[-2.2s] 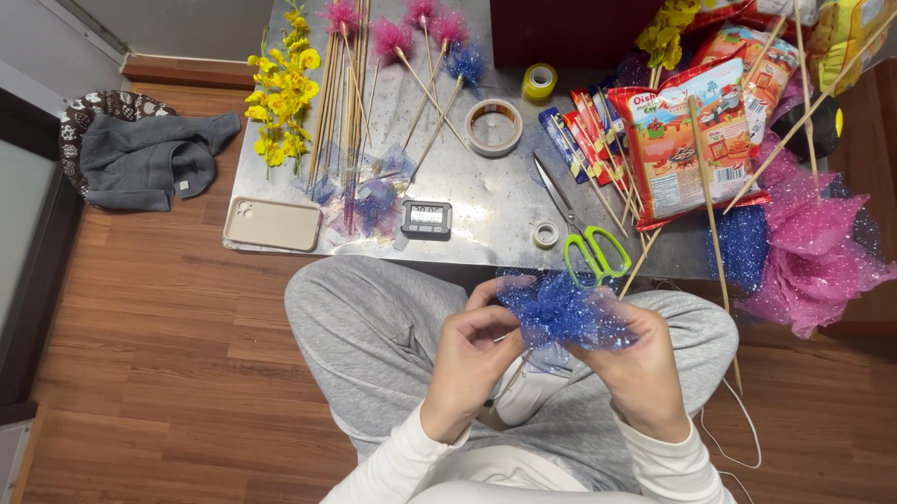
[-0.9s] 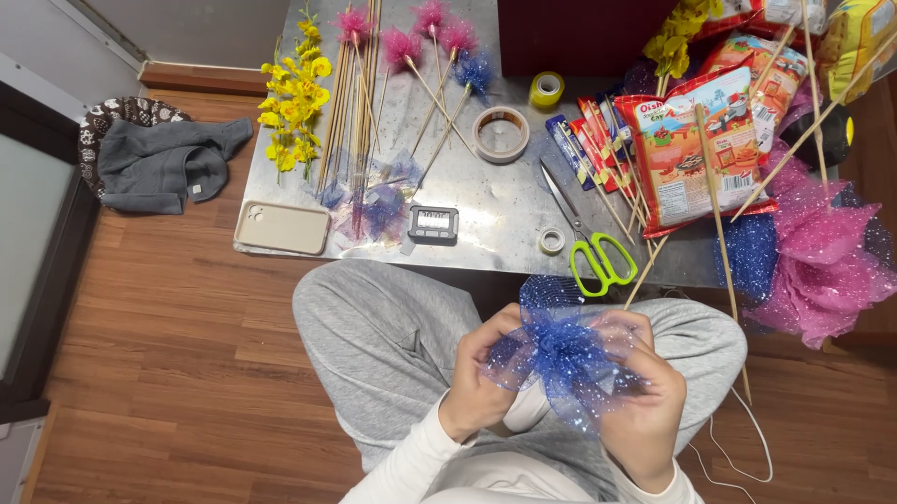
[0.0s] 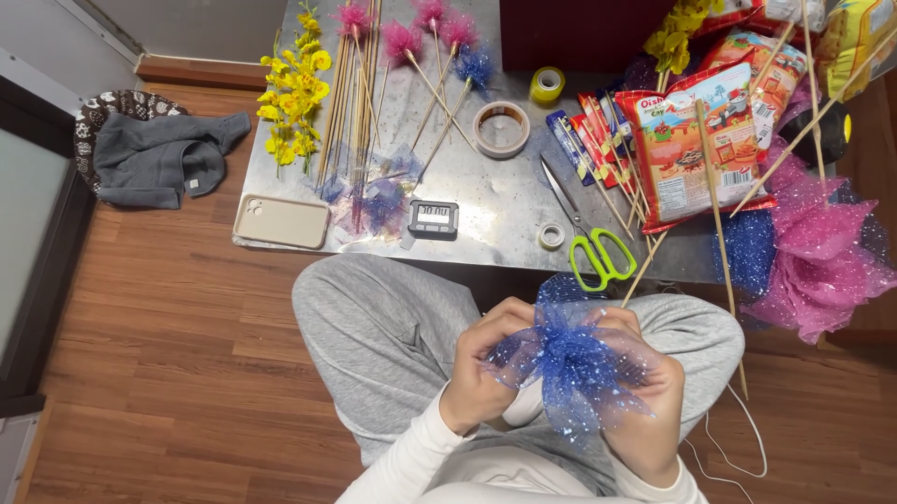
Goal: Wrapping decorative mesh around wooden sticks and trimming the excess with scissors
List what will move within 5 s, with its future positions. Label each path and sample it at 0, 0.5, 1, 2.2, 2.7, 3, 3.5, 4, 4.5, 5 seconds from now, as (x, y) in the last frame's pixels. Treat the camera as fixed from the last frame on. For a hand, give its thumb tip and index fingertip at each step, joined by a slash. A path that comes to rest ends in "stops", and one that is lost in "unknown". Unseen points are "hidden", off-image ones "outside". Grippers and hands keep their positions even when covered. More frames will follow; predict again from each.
blue glitter mesh flower on a wooden stick: (569, 360) (572, 363) (567, 348) (576, 338) stops
left hand: (548, 357)/(547, 347) (543, 350)/(552, 333) (538, 340)/(555, 330) (550, 347)/(562, 333) (558, 354)/(572, 332) (551, 355)/(570, 334) (552, 349)/(570, 332) (548, 350)/(568, 331) (554, 348)/(568, 336) (552, 349)/(561, 328)
right hand: (568, 383)/(570, 352) (573, 391)/(572, 346) (569, 376)/(568, 338) (575, 363)/(584, 330) (576, 371)/(593, 346) (568, 360)/(582, 349) (569, 370)/(578, 351) (573, 368)/(575, 338) (575, 364)/(589, 333) (568, 369)/(580, 355)

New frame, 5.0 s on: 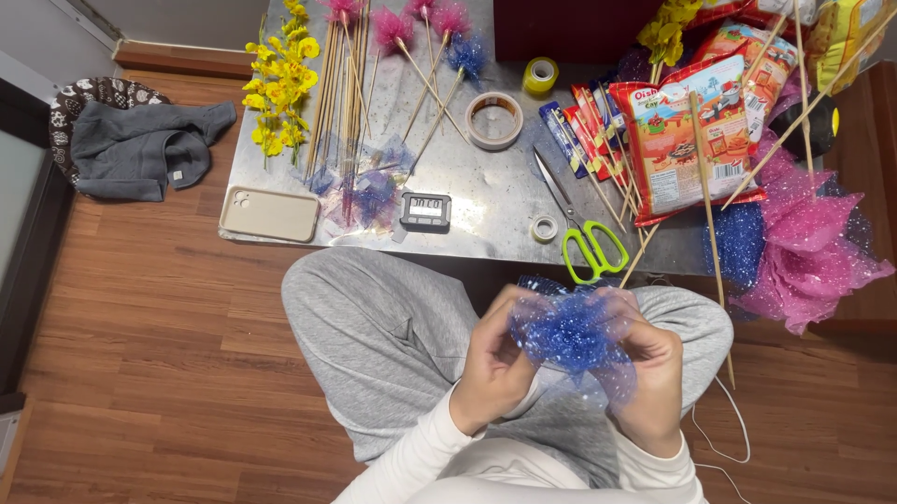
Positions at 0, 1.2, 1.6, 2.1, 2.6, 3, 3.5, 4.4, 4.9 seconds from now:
blue glitter mesh flower on a wooden stick: (569, 332) (567, 324) (566, 318) (556, 332) (555, 334) (553, 331) (560, 328) (543, 247) (549, 247)
left hand: (551, 342)/(560, 320) (548, 340)/(550, 320) (553, 346)/(553, 333) (548, 364)/(548, 323) (535, 348)/(551, 335) (530, 354)/(545, 340) (547, 356)/(557, 343) (554, 281)/(502, 201) (544, 234)/(532, 213)
right hand: (567, 362)/(579, 347) (561, 366)/(583, 343) (559, 356)/(584, 329) (566, 359)/(574, 329) (549, 361)/(565, 339) (553, 365)/(568, 338) (558, 356)/(571, 322) (551, 271)/(547, 273) (550, 270)/(545, 267)

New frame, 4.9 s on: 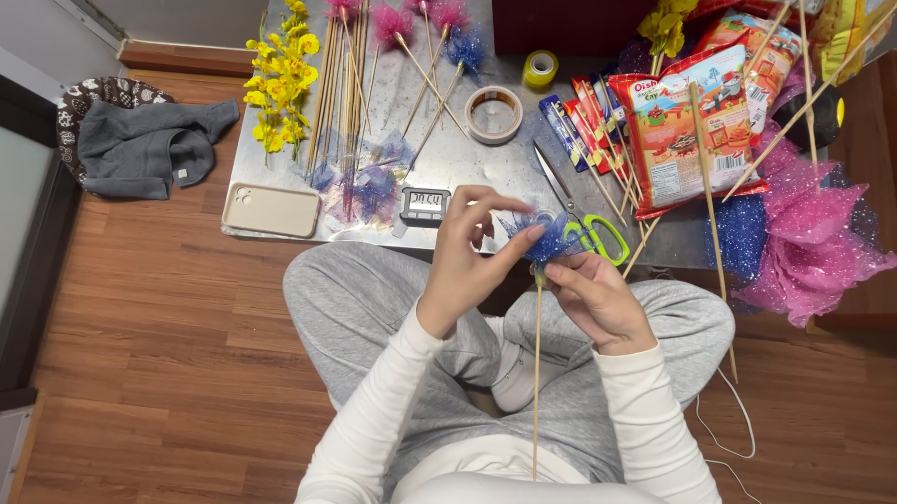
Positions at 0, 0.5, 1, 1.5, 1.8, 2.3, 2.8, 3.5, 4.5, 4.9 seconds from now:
blue glitter mesh flower on a wooden stick: (545, 242) (538, 255) (533, 284) (527, 291) (528, 293) (540, 300) (552, 307) (551, 317) (558, 309) (562, 312)
left hand: (539, 229)/(528, 208) (544, 292)/(527, 272) (538, 316)/(525, 300) (529, 317)/(525, 307) (527, 321)/(525, 312) (535, 324)/(528, 315) (541, 337)/(547, 313) (538, 345)/(549, 316) (538, 334)/(553, 325) (543, 340)/(557, 323)
right hand: (548, 266)/(542, 263) (535, 287)/(543, 272) (536, 318)/(557, 305) (544, 322)/(553, 314) (538, 322)/(546, 312) (545, 331)/(553, 309) (552, 335)/(558, 307) (558, 339)/(566, 312) (574, 343)/(573, 314) (568, 338)/(568, 310)

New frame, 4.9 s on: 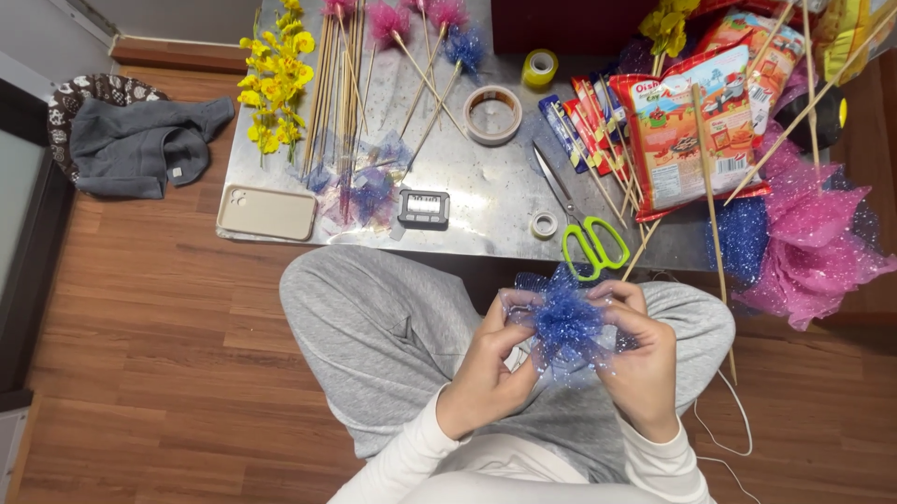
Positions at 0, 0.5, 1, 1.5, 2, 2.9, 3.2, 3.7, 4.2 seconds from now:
left hand: (547, 350)/(562, 334) (546, 358)/(556, 343) (551, 352)/(566, 333) (539, 353)/(562, 334) (555, 360)/(568, 347) (549, 347)/(542, 322) (542, 347)/(541, 327) (544, 351)/(550, 327) (538, 342)/(550, 322)

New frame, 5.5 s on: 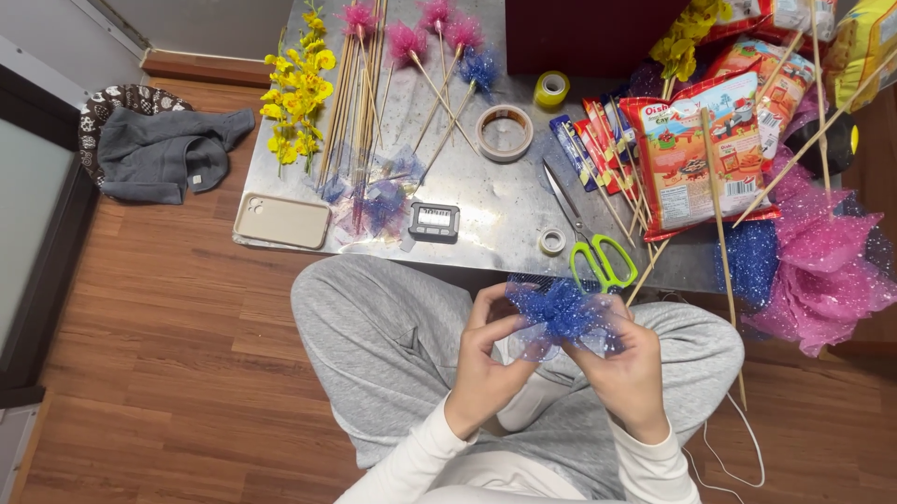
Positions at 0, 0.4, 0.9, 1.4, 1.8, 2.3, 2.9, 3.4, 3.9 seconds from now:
blue glitter mesh flower on a wooden stick: (562, 314) (556, 318) (556, 323) (562, 343) (542, 313) (542, 316) (544, 302) stops
left hand: (548, 347)/(550, 318) (551, 349)/(545, 312) (546, 348)/(550, 321) (554, 356)/(560, 339) (555, 342)/(543, 311) (543, 342)/(548, 318) (556, 341)/(546, 305) (537, 338)/(549, 311) (540, 334)/(555, 318)
right hand: (559, 345)/(561, 316) (557, 351)/(564, 317) (583, 359)/(568, 333) (550, 367)/(558, 360) (553, 345)/(552, 326) (559, 347)/(552, 346) (555, 341)/(554, 320) (559, 345)/(549, 334) (543, 337)/(531, 337)

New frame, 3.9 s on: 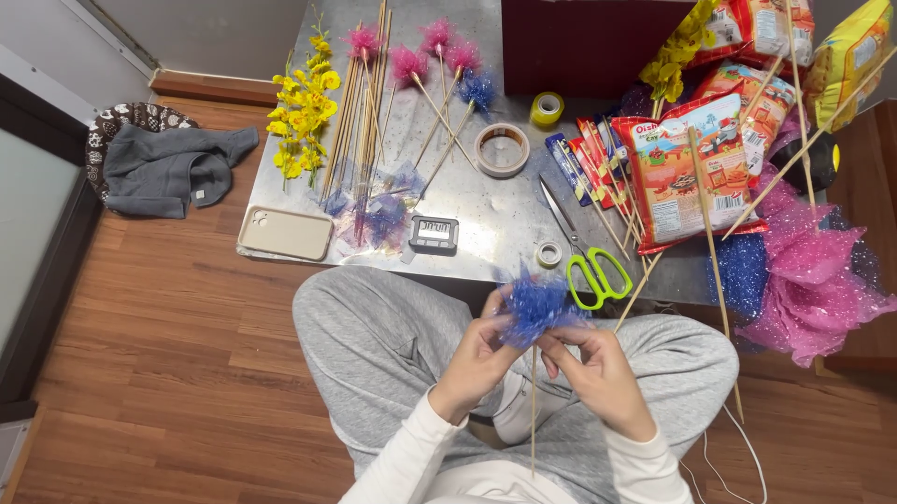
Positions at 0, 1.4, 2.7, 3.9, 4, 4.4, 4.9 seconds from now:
blue glitter mesh flower on a wooden stick: (535, 308) (538, 301) (551, 318) (571, 382) (577, 392) (575, 349) (571, 357)
left hand: (536, 340)/(550, 325) (536, 316)/(542, 317) (552, 335)/(562, 328) (557, 404)/(568, 397) (557, 411)/(565, 410) (556, 369)/(563, 338) (550, 375)/(561, 358)
right hand: (539, 344)/(527, 345) (539, 336)/(541, 363) (553, 350)/(552, 361) (580, 404)/(568, 389) (568, 407)/(553, 387) (561, 371)/(551, 360) (549, 380)/(543, 352)

